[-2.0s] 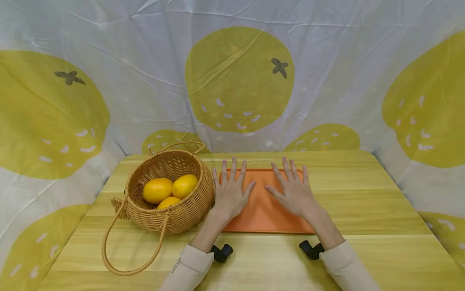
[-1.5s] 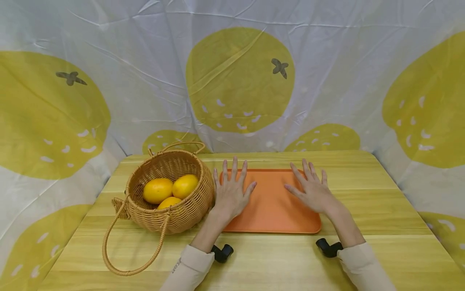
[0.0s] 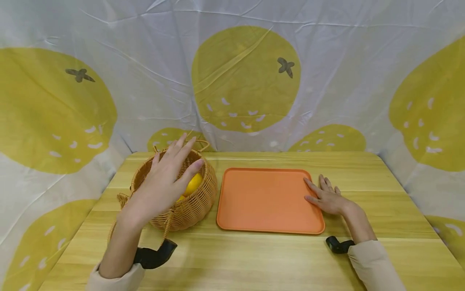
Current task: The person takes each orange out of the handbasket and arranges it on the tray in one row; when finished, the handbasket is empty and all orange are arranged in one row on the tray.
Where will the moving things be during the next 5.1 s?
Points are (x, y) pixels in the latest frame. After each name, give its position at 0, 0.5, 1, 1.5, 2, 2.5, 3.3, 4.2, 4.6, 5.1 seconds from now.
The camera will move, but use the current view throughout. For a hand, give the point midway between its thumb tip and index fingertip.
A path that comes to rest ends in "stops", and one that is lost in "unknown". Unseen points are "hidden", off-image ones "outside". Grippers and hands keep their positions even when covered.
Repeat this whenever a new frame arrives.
orange: (193, 184) (193, 184) (193, 184) (193, 184) (188, 185) (188, 184) (192, 184) (193, 185) (190, 183) (185, 170)
left hand: (195, 149) (181, 148) (182, 160) (185, 175) (188, 180) (189, 181) (191, 179) (193, 181) (191, 181) (184, 169)

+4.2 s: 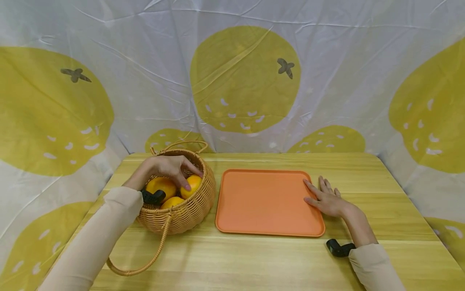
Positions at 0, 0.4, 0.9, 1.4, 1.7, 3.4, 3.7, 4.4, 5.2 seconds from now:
orange: (191, 187) (189, 185) (183, 172) (197, 155) (217, 167) (240, 176) (238, 175) stops
left hand: (192, 183) (189, 183) (182, 171) (189, 156) (215, 168) (239, 172) (238, 169) (232, 166) (232, 165)

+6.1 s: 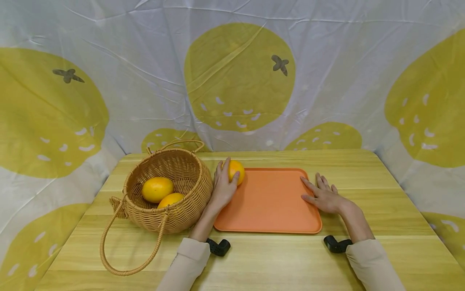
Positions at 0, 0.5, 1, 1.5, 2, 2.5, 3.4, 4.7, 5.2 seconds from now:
orange: (158, 189) (158, 189) (158, 189) (158, 189) (158, 189) (158, 189) (158, 189) (163, 191) (173, 183)
left hand: (229, 165) (231, 165) (233, 160) (219, 152) (159, 134) (161, 149) (168, 165) (165, 188) (174, 179)

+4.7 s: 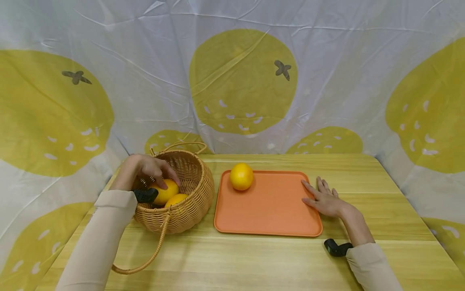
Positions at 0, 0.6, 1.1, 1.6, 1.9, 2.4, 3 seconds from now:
orange: (165, 191) (175, 184) (180, 182) (181, 181) (184, 180) (182, 180) (177, 168)
left hand: (167, 188) (176, 179) (179, 179) (179, 177) (181, 177) (181, 176) (177, 164)

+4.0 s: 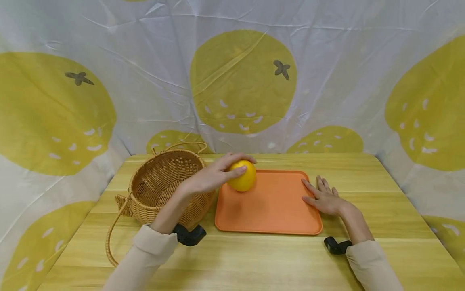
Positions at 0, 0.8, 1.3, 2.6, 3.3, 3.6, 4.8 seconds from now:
orange: (241, 175) (273, 188) (271, 175) (262, 171) (262, 171) (262, 172) (266, 173)
left hand: (246, 166) (279, 181) (276, 171) (264, 168) (261, 166) stops

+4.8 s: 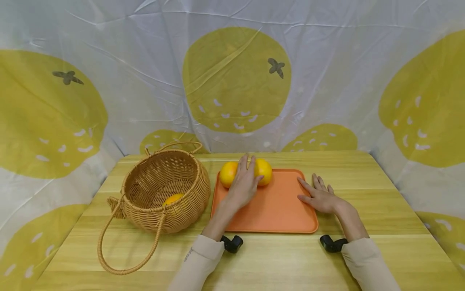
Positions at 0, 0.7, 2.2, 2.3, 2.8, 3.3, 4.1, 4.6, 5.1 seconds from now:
orange: (174, 199) (174, 199) (174, 199) (174, 199) (174, 199) (174, 199) (167, 206) (166, 205) (168, 198)
left hand: (254, 165) (196, 152) (169, 189) (161, 185) (159, 166) (168, 179) (165, 204) (164, 205) (169, 194)

